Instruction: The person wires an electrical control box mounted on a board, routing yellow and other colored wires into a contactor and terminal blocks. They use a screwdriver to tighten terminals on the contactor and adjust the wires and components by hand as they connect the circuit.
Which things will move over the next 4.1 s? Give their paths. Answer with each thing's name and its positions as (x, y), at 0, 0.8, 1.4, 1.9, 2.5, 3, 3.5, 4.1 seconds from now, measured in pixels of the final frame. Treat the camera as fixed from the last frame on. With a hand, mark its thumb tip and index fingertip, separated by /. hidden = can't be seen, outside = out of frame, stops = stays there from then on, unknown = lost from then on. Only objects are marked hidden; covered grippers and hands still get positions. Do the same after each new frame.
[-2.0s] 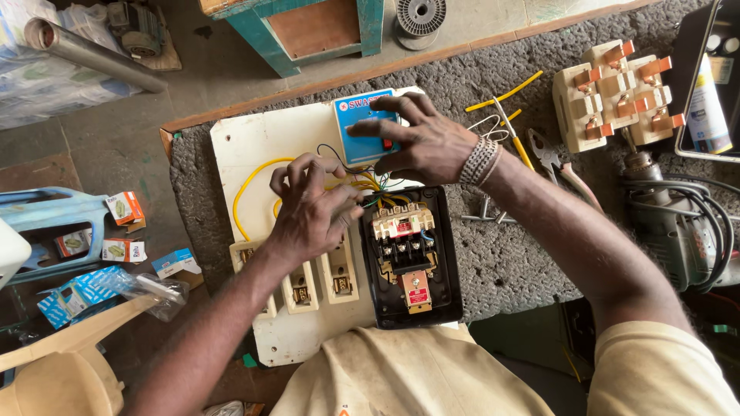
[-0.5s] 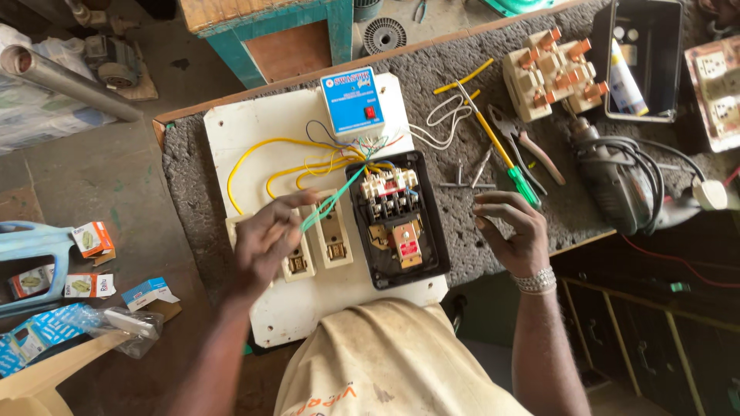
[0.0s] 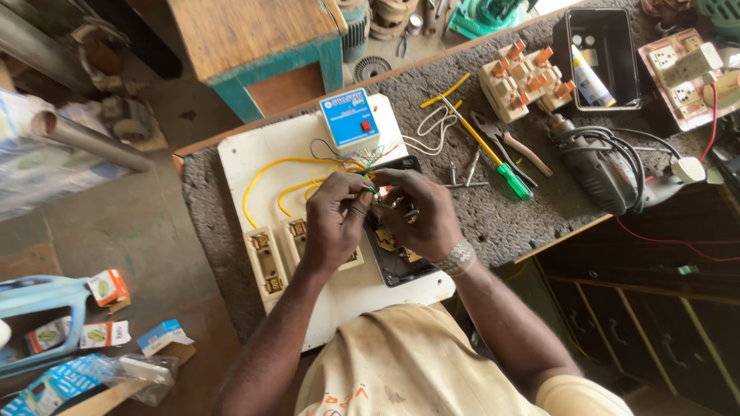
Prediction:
thin green wire: (370, 187) (367, 172) (364, 173) (366, 175) (362, 175) (362, 178) (371, 172) (371, 174)
thin green wire: (365, 183) (322, 166) (312, 171) stops
left hand: (366, 191)/(367, 189) (287, 150)/(289, 145) (377, 188)/(359, 199) (377, 199)/(366, 204) (370, 201)/(356, 208) (375, 203)/(359, 209) (394, 187)/(390, 183) (392, 188)/(390, 186)
right hand: (386, 207)/(383, 179) (388, 178)/(388, 176) (460, 125)/(446, 133) (409, 151)/(409, 154) (396, 181)/(395, 171) (399, 184)/(399, 175) stops

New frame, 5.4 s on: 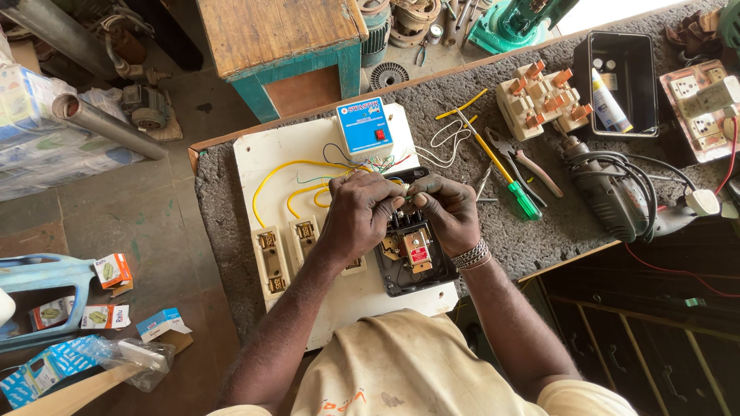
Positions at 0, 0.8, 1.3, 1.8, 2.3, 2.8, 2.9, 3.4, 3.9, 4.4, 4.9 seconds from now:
green-handled screwdriver with yellow shaft: (501, 168) (501, 168) (501, 168) (512, 170) (481, 183) (449, 177) (448, 180) (414, 172) (403, 173) (408, 165) (472, 226)
thin green wire: hidden hidden (366, 187) (371, 185) (372, 185) (374, 184) (374, 184) (373, 182) (370, 184) (367, 184) (349, 194)
left hand: (401, 199)/(401, 194) (398, 199)/(396, 195) (311, 231)/(332, 221) (377, 228)/(376, 219) (383, 221)/(379, 215) (382, 225)/(380, 213) (382, 225)/(379, 213) (380, 225)/(379, 215) (380, 223)/(378, 217) (377, 228)/(376, 223) (399, 263)/(392, 253)
right hand: (414, 195)/(409, 193) (413, 193)/(410, 193) (509, 206)/(519, 184) (531, 193)/(546, 180) (517, 165)/(581, 138) (476, 170)/(516, 138) (475, 172)/(511, 142) (459, 163)/(464, 135) (411, 154)/(415, 151) (409, 163)/(427, 112) (482, 221)/(550, 176)

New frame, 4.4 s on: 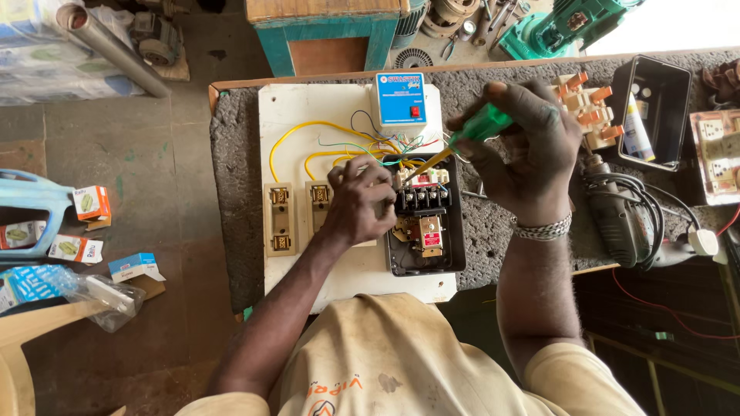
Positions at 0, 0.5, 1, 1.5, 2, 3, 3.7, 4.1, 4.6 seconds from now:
green-handled screwdriver with yellow shaft: (456, 143) (506, 219) (501, 219) (483, 225) (451, 216) (471, 216) (466, 226) (466, 217) (557, 210)
thin green wire: (387, 162) (368, 168) stops
left hand: (389, 209)/(389, 203) (402, 248)/(398, 237) (402, 242)/(401, 238) (399, 242)/(402, 239) (393, 238)/(397, 241) (393, 236)/(392, 240) (388, 239)/(390, 237) (387, 242)/(391, 238) (381, 240)/(392, 238)
right hand: (453, 143)/(492, 91) (511, 217)/(598, 182) (496, 214)/(589, 204) (475, 226)/(552, 205) (459, 229)/(485, 199) (462, 221)/(510, 187) (457, 234)/(492, 195) (452, 231)/(485, 189) (561, 217)/(660, 167)

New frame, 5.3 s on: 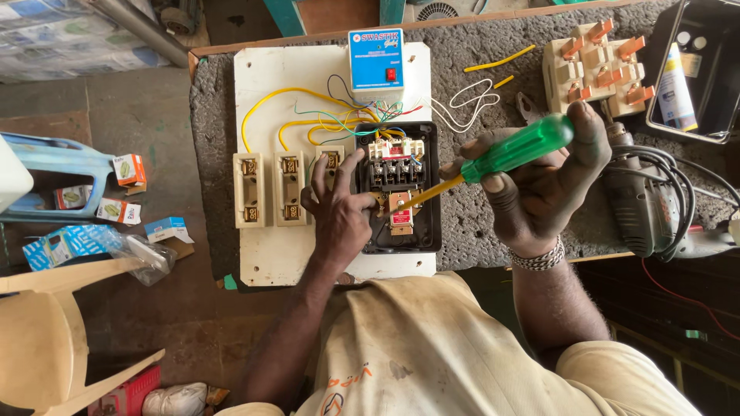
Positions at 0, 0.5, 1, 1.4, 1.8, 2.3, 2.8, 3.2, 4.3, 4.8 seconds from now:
green-handled screwdriver with yellow shaft: (469, 173) (446, 170) (437, 172) (435, 169) (431, 173) (432, 173) (406, 184) (397, 188) (402, 180) (406, 185)
left hand: (358, 214)/(370, 215) (360, 215)/(369, 221) (373, 218)/(379, 211) (366, 219)/(377, 214) (367, 218)/(378, 213) (367, 218)/(378, 213) (368, 219)/(378, 213) (368, 220)/(371, 212) (365, 210)/(375, 205) (363, 206)/(380, 199)
right hand: (491, 179)/(578, 115) (462, 178)/(528, 121) (448, 178)/(511, 125) (447, 175)/(507, 123) (444, 180)/(502, 125) (444, 179)/(502, 128) (416, 197)/(454, 137) (398, 205)/(416, 142) (400, 192)/(388, 147) (391, 199)/(381, 162)

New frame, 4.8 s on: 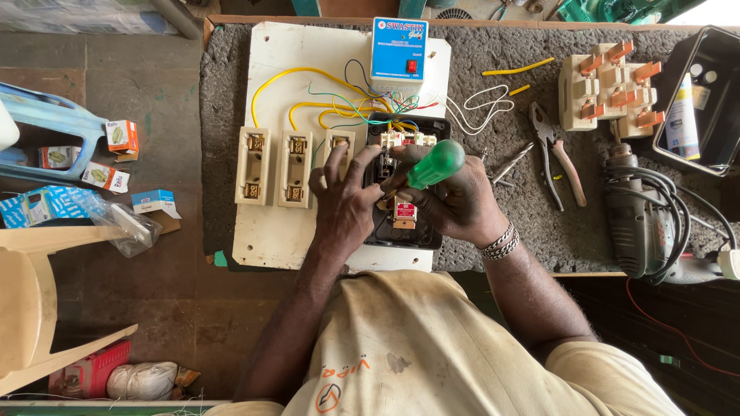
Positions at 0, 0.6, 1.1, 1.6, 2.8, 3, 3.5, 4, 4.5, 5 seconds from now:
green-handled screwdriver with yellow shaft: (417, 178) (497, 169) (542, 147) (548, 140) (619, 315) (596, 355) (574, 283) (551, 188) (553, 175) (528, 179)
thin green wire: (356, 124) (356, 124) (356, 124) (356, 124) (356, 124) (356, 124) (356, 124) (356, 123) (354, 142) (374, 134)
left hand: (365, 197)/(383, 193) (365, 202)/(366, 198) (368, 203)/(368, 199) (372, 181)/(366, 177) (489, 200)/(487, 195) (519, 193)/(535, 150) (308, 86)/(313, 82) (355, 127)/(354, 123) (342, 161)/(354, 155) (365, 160)/(362, 147)
right hand: (400, 190)/(395, 151) (461, 184)/(484, 128) (501, 166)/(530, 120) (515, 156)/(543, 109) (605, 305)/(637, 300) (599, 348)/(629, 348) (550, 274)/(581, 264) (528, 193)/(558, 158) (530, 182)/(552, 148) (508, 189)/(527, 154)

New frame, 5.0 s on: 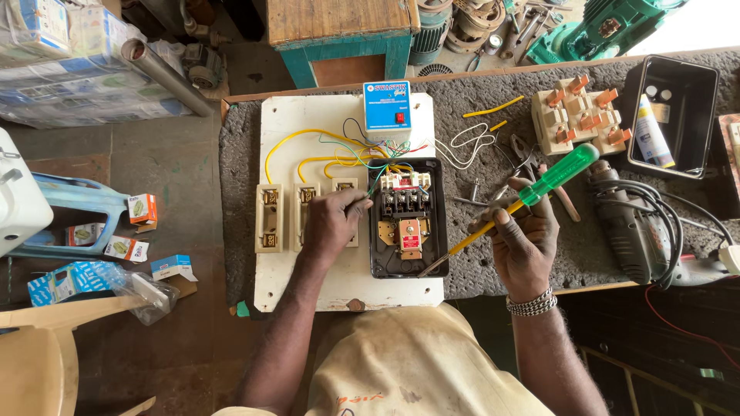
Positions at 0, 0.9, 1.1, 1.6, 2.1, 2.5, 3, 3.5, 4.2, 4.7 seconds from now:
green-handled screwdriver with yellow shaft: (519, 203) (504, 196) (506, 194) (513, 169) (458, 157) (447, 154) (398, 146) (395, 133) (399, 136) (394, 138)
left hand: (371, 204)/(367, 193) (376, 203)/(371, 199) (377, 201)/(371, 201) (379, 195)/(374, 192) (383, 192)/(379, 187) stops
right hand: (503, 214)/(514, 181) (487, 208)/(496, 177) (493, 203)/(499, 172) (488, 167)/(606, 168) (447, 154)/(545, 122) (435, 156)/(518, 112) (403, 151)/(423, 105) (401, 147)/(426, 91) (405, 134)/(428, 83) (410, 123)/(425, 88)

